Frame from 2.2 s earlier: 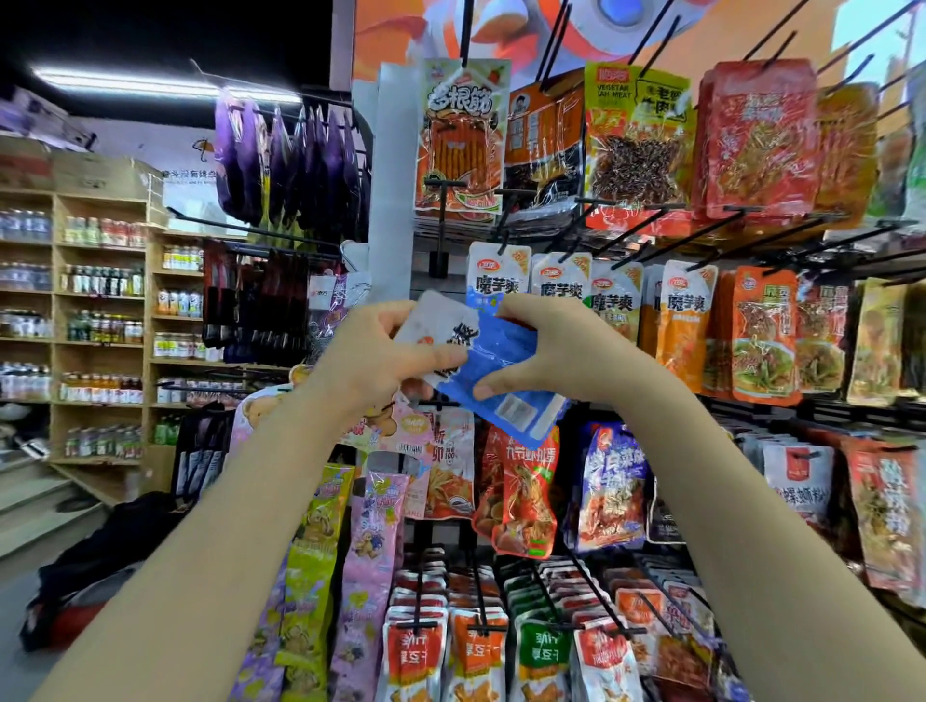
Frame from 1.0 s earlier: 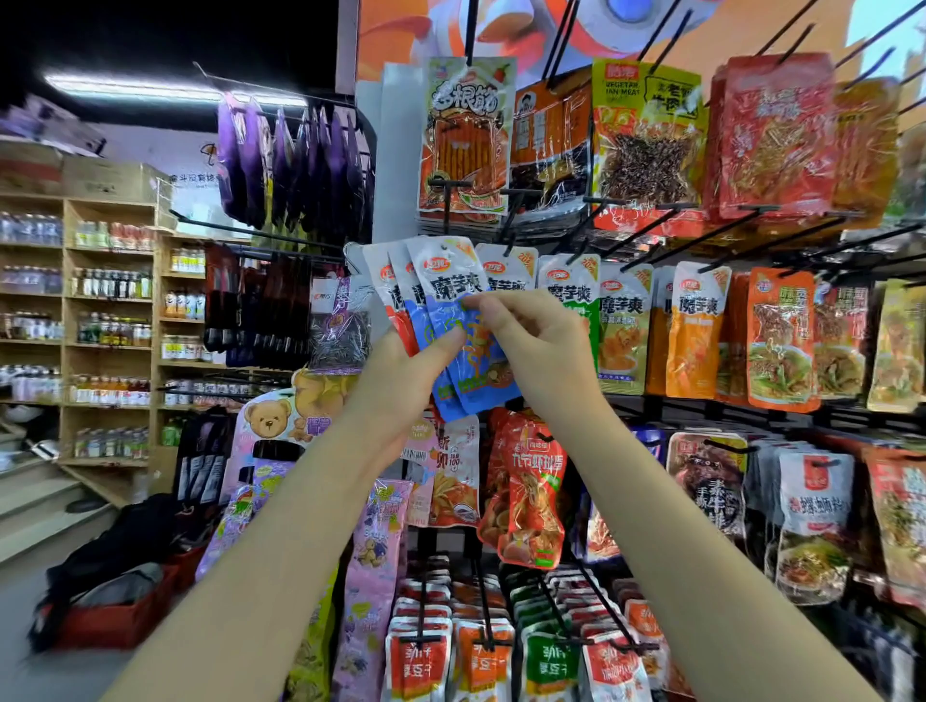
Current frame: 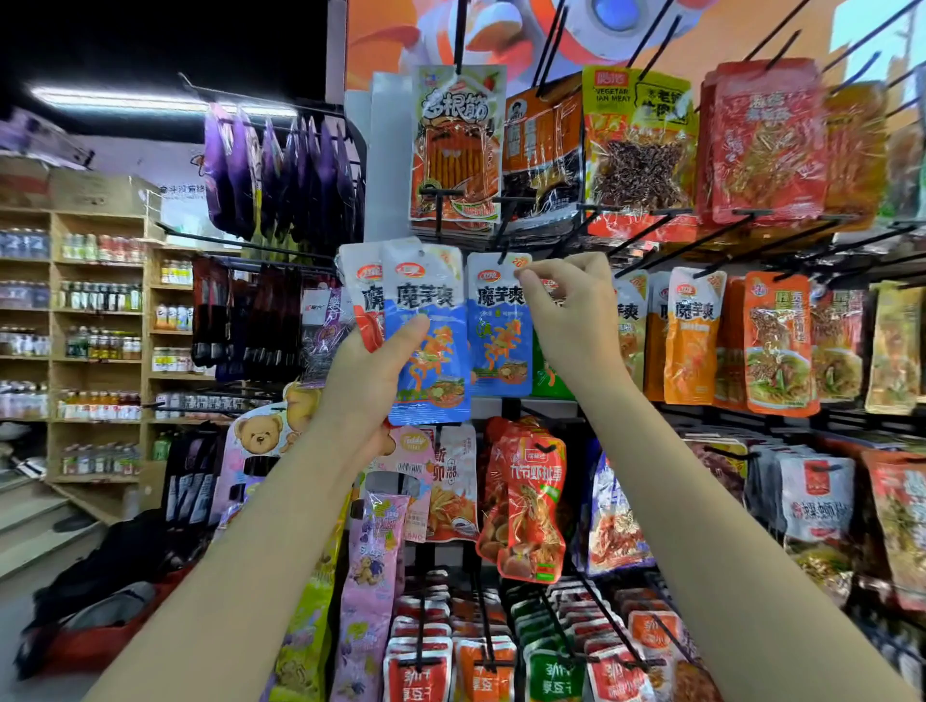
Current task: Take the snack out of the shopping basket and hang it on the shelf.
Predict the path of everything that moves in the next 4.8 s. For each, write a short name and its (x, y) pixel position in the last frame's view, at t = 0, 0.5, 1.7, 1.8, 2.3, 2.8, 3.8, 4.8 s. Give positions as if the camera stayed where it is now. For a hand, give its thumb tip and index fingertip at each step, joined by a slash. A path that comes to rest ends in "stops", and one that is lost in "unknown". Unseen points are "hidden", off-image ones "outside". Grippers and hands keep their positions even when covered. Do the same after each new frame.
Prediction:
blue konjac snack packet: (427, 333) (514, 331) (499, 322) (496, 338) (496, 338) (496, 338) (496, 338) hidden
red konjac snack packet: (368, 316) (403, 339) (429, 336) (435, 332) (439, 297) (441, 306) (438, 321) hidden
left hand: (422, 323)/(436, 334) (412, 316)/(419, 317) (434, 328)/(436, 330) (442, 324)/(439, 319) (427, 298)/(423, 302) (426, 307)/(423, 313) (428, 330)/(422, 327) outside
right hand: (521, 272)/(517, 275) (507, 296)/(537, 259) (511, 268)/(514, 287) (493, 252)/(497, 298) (427, 220)/(436, 229) (428, 237)/(435, 241) (438, 324)/(453, 267) outside

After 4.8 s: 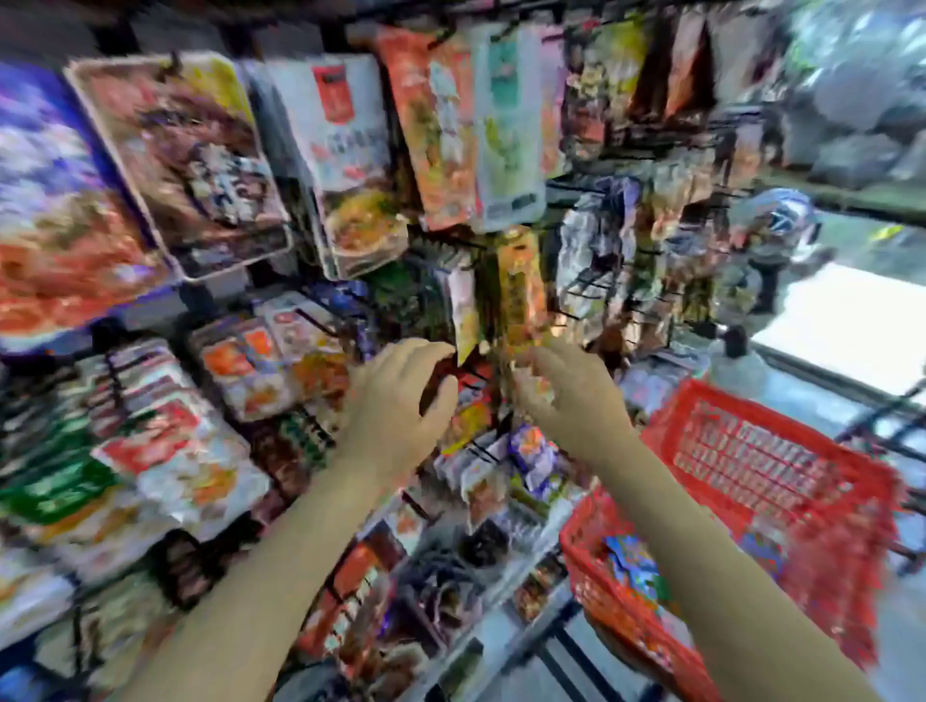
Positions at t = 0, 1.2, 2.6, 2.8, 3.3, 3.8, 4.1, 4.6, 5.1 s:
orange snack packet: hidden hidden (686, 484) (724, 466) (711, 484) (716, 496) (715, 505) (731, 451) (679, 449)
yellow-orange konjac snack packet: hidden hidden (680, 521) (700, 494) (688, 512) (685, 512) (691, 513) (704, 457) hidden
left hand: (440, 372)/(438, 350) (624, 513)/(606, 459) (637, 498)/(608, 449) (677, 487)/(636, 441) (732, 480)/(667, 484) (724, 480)/(679, 475) (725, 465)/(685, 472) (726, 452)/(741, 464) (696, 443)/(709, 460)
right hand: (509, 363)/(513, 365) (718, 612)/(705, 569) (702, 499)/(709, 511) (723, 483)/(736, 522) (716, 504)/(722, 519) (699, 509)/(714, 508) (691, 511)/(692, 502) (711, 456)/(732, 450) (707, 504)/(698, 505)

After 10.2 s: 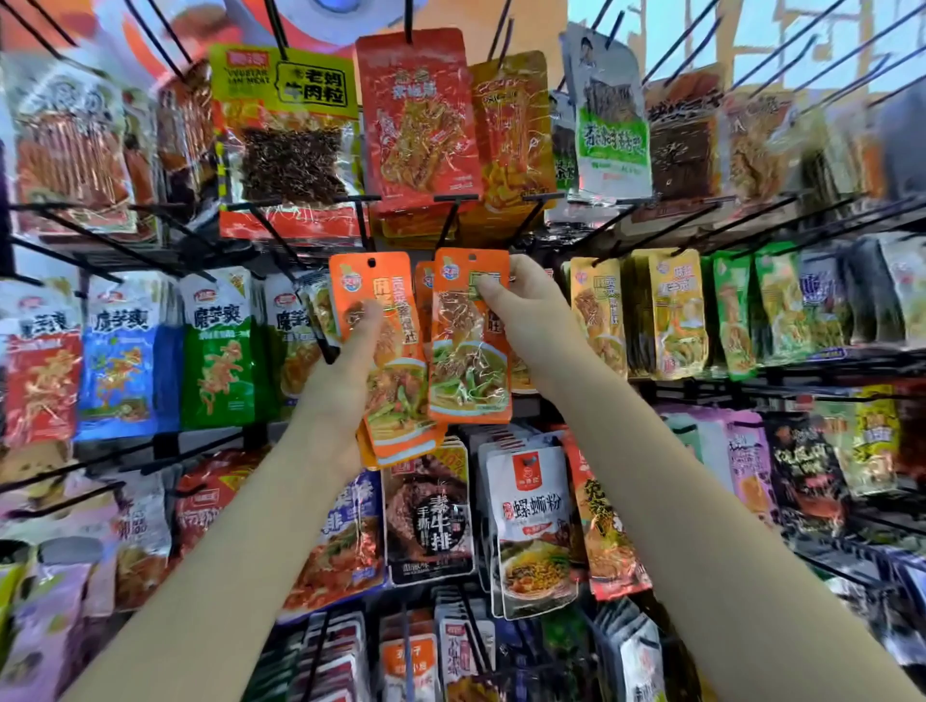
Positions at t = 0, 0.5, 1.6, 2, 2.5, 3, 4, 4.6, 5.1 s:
orange snack packet: (383, 355) (391, 361) (462, 335) stops
yellow-orange konjac snack packet: hidden (327, 338) (367, 362) (418, 322) (346, 338) (357, 351) (356, 339) hidden hidden
black snack packet: hidden hidden (308, 329) (307, 341) (291, 351) (284, 361) (281, 372) (332, 372) (385, 375)
black snack packet: hidden hidden hidden hidden hidden hidden (199, 347) (257, 384) (328, 378)
left hand: (397, 287)/(403, 331) (389, 335)/(391, 341) (374, 331)/(378, 320) (329, 287)/(324, 320) (336, 316)/(335, 305) (326, 330)/(327, 327) (278, 347)/(287, 339) (286, 353)/(319, 374) (342, 361)/(342, 352)
right hand: (478, 274)/(472, 280) (460, 262)/(477, 279) (470, 248)/(487, 253) (425, 300)/(427, 292) (357, 294)/(378, 307) (364, 290)/(389, 255) (377, 278)/(378, 265) (347, 319)/(364, 333) (389, 326)/(399, 325)

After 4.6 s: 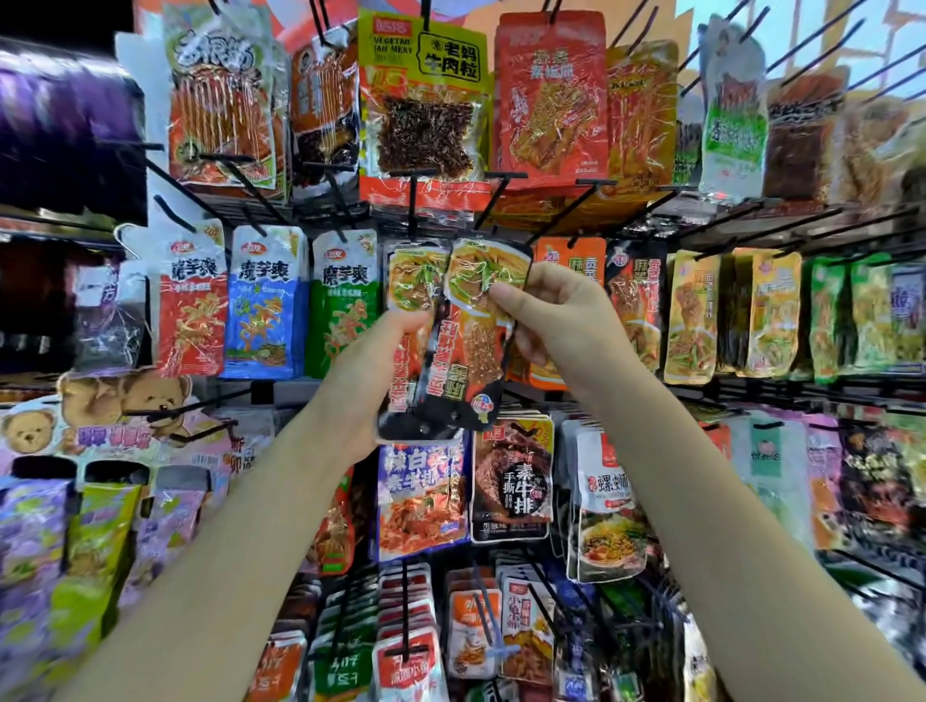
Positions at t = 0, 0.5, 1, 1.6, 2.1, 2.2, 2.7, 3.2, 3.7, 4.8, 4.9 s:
black snack packet: (472, 336) (527, 344) (546, 336) (652, 341) (667, 301) (662, 299) hidden hidden hidden hidden hidden
black snack packet: (411, 340) (472, 341) (509, 323) (585, 313) (596, 333) (591, 331) (620, 321) (641, 302) stops
yellow-orange konjac snack packet: hidden (443, 307) (447, 315) (553, 318) (549, 312) (546, 312) (566, 310) (561, 316) (591, 337) (531, 283) (517, 287)
yellow-orange konjac snack packet: hidden hidden hidden hidden hidden hidden hidden (517, 309) (540, 321) (501, 304) (489, 311)
left hand: (439, 315)/(463, 336) (507, 325)/(485, 319) (502, 323)/(485, 305) (616, 296)/(575, 294) (606, 299)/(592, 295) (597, 299)/(580, 295) (613, 281)/(595, 282) (598, 278)/(565, 281) (603, 330)/(580, 310) (512, 270)/(517, 276) (497, 292)/(503, 295)
right hand: (492, 288)/(506, 302) (533, 298)/(537, 299) (569, 335)/(593, 300) (641, 302)/(649, 296) (665, 257)/(674, 225) (658, 254)/(667, 225) (636, 273)/(633, 285) (665, 252)/(666, 231) (606, 285)/(612, 290) (532, 279)/(532, 275) (524, 284)/(527, 278)

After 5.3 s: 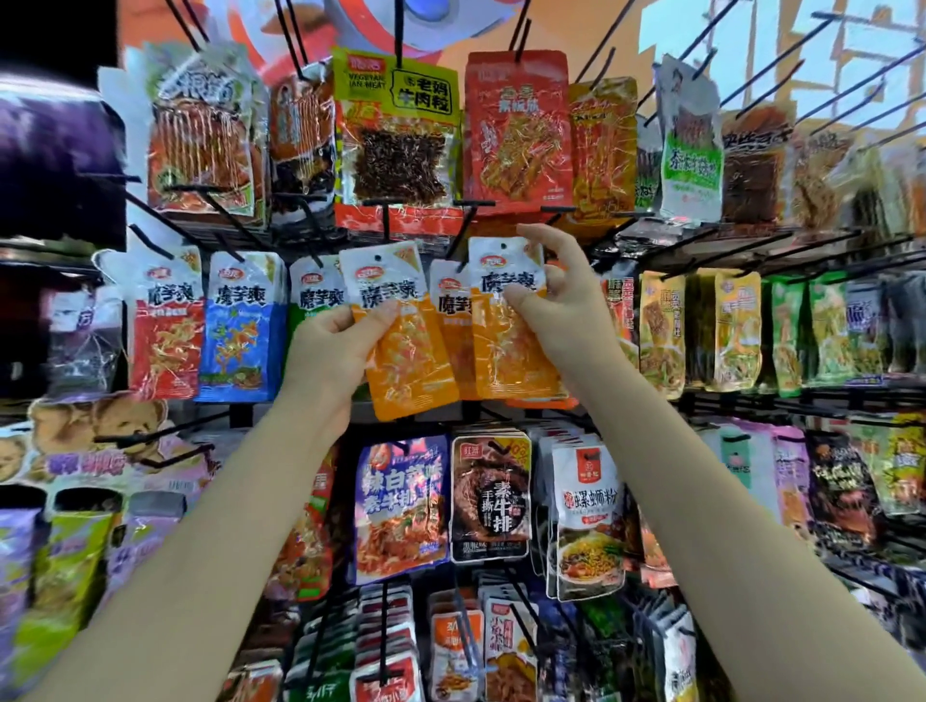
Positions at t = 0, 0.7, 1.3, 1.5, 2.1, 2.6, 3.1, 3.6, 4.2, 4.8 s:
yellow-orange konjac snack packet: (512, 317) (488, 319) (484, 323) (461, 332) hidden hidden hidden hidden hidden hidden
yellow-orange konjac snack packet: (398, 331) (395, 339) (398, 340) (396, 341) (469, 323) (474, 326) (459, 329) (459, 329) hidden hidden
left hand: (399, 305)/(399, 320) (388, 312)/(390, 319) (389, 315)/(392, 320) (388, 316)/(392, 321) (455, 316)/(455, 325) (460, 317)/(458, 325) (439, 349)/(435, 288) (625, 491)/(621, 458) outside outside
right hand: (503, 284)/(515, 232) (481, 267)/(470, 245) (479, 269)/(473, 239) (474, 290)/(468, 276) (463, 260)/(472, 247) (460, 276)/(472, 249) (452, 348)/(462, 286) (708, 512)/(702, 496) outside outside

